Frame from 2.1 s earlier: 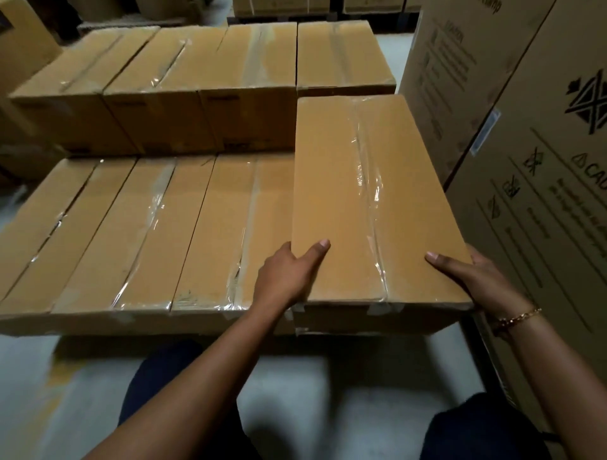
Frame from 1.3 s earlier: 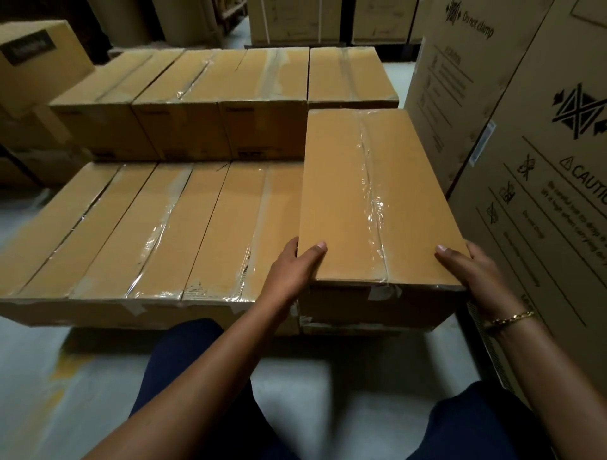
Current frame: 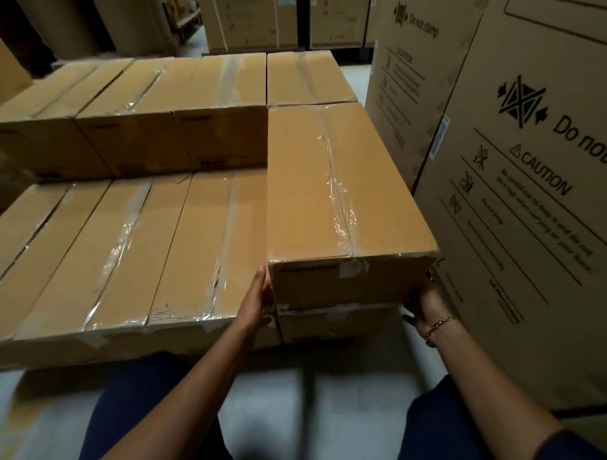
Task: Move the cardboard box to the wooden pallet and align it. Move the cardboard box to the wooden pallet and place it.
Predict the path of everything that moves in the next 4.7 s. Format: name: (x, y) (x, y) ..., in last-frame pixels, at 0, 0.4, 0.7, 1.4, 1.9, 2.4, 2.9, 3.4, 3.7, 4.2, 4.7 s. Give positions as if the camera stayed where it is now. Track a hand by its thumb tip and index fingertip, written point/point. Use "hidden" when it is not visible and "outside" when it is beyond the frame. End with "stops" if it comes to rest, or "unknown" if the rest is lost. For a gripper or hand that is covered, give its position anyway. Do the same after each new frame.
left hand: (261, 267)/(285, 276) (267, 275)/(289, 282) (267, 272)/(288, 280) (264, 273)/(280, 275) (252, 235)/(259, 238) (290, 225)/(260, 209) (275, 206)/(246, 193) outside unknown
right hand: (417, 271)/(398, 274) (411, 270)/(392, 271) (412, 266)/(394, 268) (411, 269)/(395, 271) (441, 230)/(411, 241) (395, 217)/(410, 204) (388, 200)/(418, 175) outside unknown

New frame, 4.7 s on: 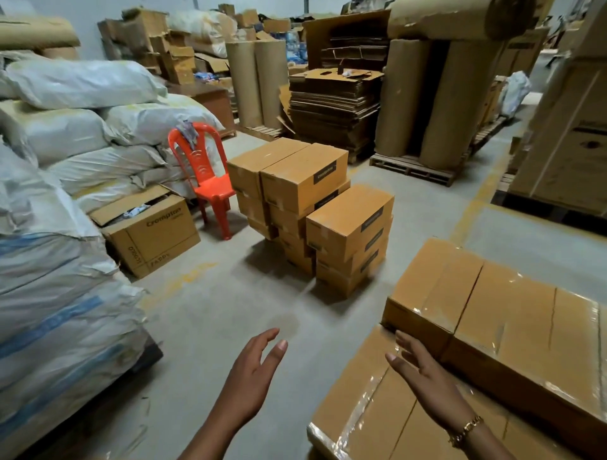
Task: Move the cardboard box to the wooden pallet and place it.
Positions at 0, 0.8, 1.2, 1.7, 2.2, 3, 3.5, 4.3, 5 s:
taped brown cardboard box: (304, 175) (304, 175) (304, 175) (304, 175) (305, 175) (317, 166) (350, 183) (358, 333) outside
left hand: (282, 341)/(281, 328) (246, 189)/(249, 193) (256, 167)/(258, 170) (270, 154)/(267, 159) (272, 163)/(266, 165) (284, 144)/(284, 150) (305, 152)/(310, 156) (332, 258)/(339, 267) (430, 455)/(433, 435)
right hand: (389, 354)/(395, 329) (297, 209)/(305, 207) (296, 184)/(304, 186) (300, 168)/(306, 172) (297, 172)/(307, 179) (305, 154)/(323, 170) (309, 168)/(322, 180) (292, 301)/(298, 327) outside

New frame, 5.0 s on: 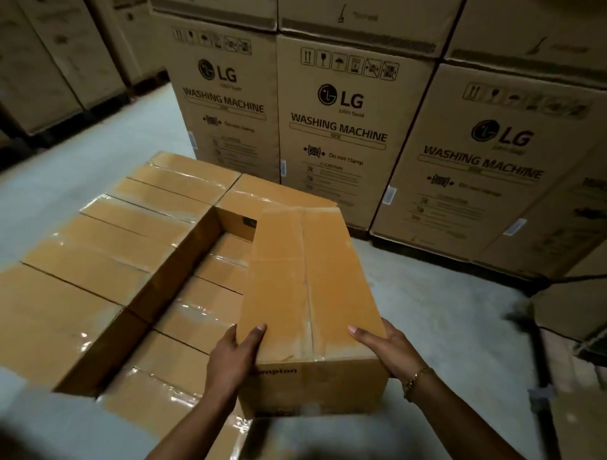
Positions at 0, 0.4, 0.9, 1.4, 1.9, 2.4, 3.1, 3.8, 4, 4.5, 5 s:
taped brown cardboard box: (308, 289) (294, 276) (293, 258) (290, 262) (278, 265) (272, 265) (263, 262) (251, 256) (249, 256) stops
left hand: (262, 321)/(242, 321) (281, 300)/(260, 316) (302, 265)/(283, 288) (318, 274)/(306, 286) (310, 285)/(294, 297) (316, 284)/(293, 296) (307, 280)/(287, 293) (295, 277)/(276, 289) stops
right hand: (350, 323)/(364, 311) (344, 272)/(344, 270) (337, 232)/(332, 235) (337, 239)/(328, 237) (328, 254)/(320, 248) (331, 255)/(322, 246) (330, 258)/(316, 234) (321, 253)/(305, 234) stops

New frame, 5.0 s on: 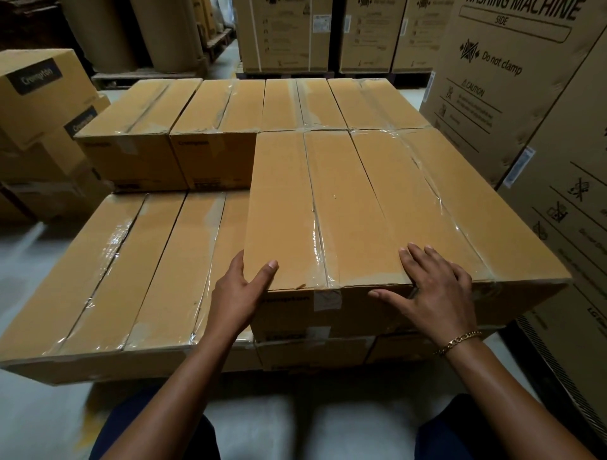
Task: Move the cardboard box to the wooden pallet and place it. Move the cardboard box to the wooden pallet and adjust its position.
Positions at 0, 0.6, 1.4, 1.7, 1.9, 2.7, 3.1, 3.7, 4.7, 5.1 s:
taped brown cardboard box: (62, 138) (62, 138) (62, 138) (62, 138) (62, 138) (62, 138) (62, 138) (86, 143) (98, 115) (128, 89)
left hand: (273, 260)/(240, 247) (257, 227)/(228, 208) unknown
right hand: (373, 285)/(401, 254) (375, 250)/(394, 223) unknown

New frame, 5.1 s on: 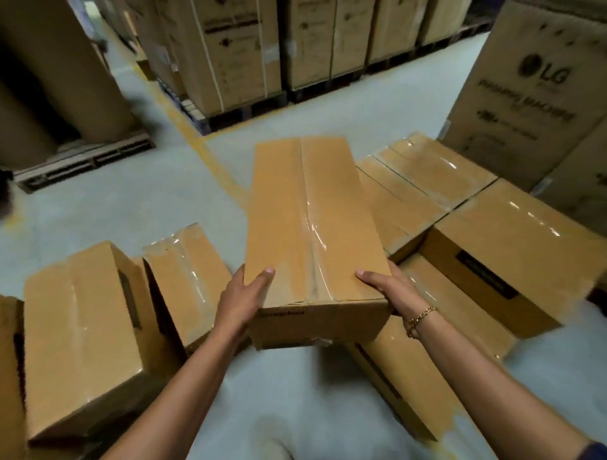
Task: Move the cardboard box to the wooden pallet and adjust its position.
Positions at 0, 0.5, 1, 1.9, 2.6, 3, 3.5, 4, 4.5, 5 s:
taped brown cardboard box: (311, 228) (500, 287) (558, 327) (558, 346) (504, 332) (494, 325) (502, 328) (497, 322) (494, 317) (494, 314)
left hand: (273, 262)/(250, 261) (538, 346)/(490, 329) outside/(571, 369) outside (564, 393)/(545, 390) (558, 386)/(524, 381) (554, 388)/(528, 382) (542, 375)/(509, 372) (537, 367)/(499, 364) (528, 362)/(495, 359)
right hand: (358, 269)/(370, 258) outside outside outside (598, 360)/(581, 338) (576, 351)/(566, 332) (598, 370)/(583, 329) (586, 360)/(570, 320) (576, 352)/(561, 314) (575, 349)/(554, 311)

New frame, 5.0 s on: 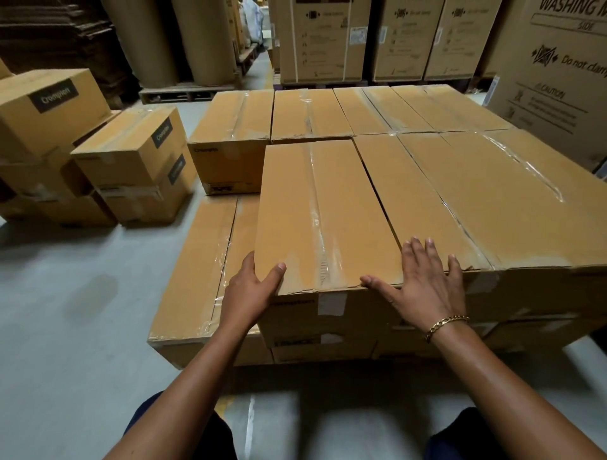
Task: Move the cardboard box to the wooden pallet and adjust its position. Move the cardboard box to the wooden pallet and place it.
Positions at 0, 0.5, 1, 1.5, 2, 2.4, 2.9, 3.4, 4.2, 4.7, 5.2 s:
left hand: (282, 261)/(253, 249) (278, 262)/(248, 249) (278, 256)/(250, 243) (278, 254)/(250, 241) (277, 252)/(250, 239) (277, 250)/(251, 238) (276, 252)/(250, 239) (270, 239)/(242, 226) outside outside outside
right hand: (368, 273)/(408, 238) (378, 287)/(414, 241) (377, 278)/(412, 247) (375, 276)/(412, 244) (374, 274)/(403, 238) (373, 272)/(404, 239) (375, 271)/(403, 239) (378, 259)/(403, 237) outside outside outside

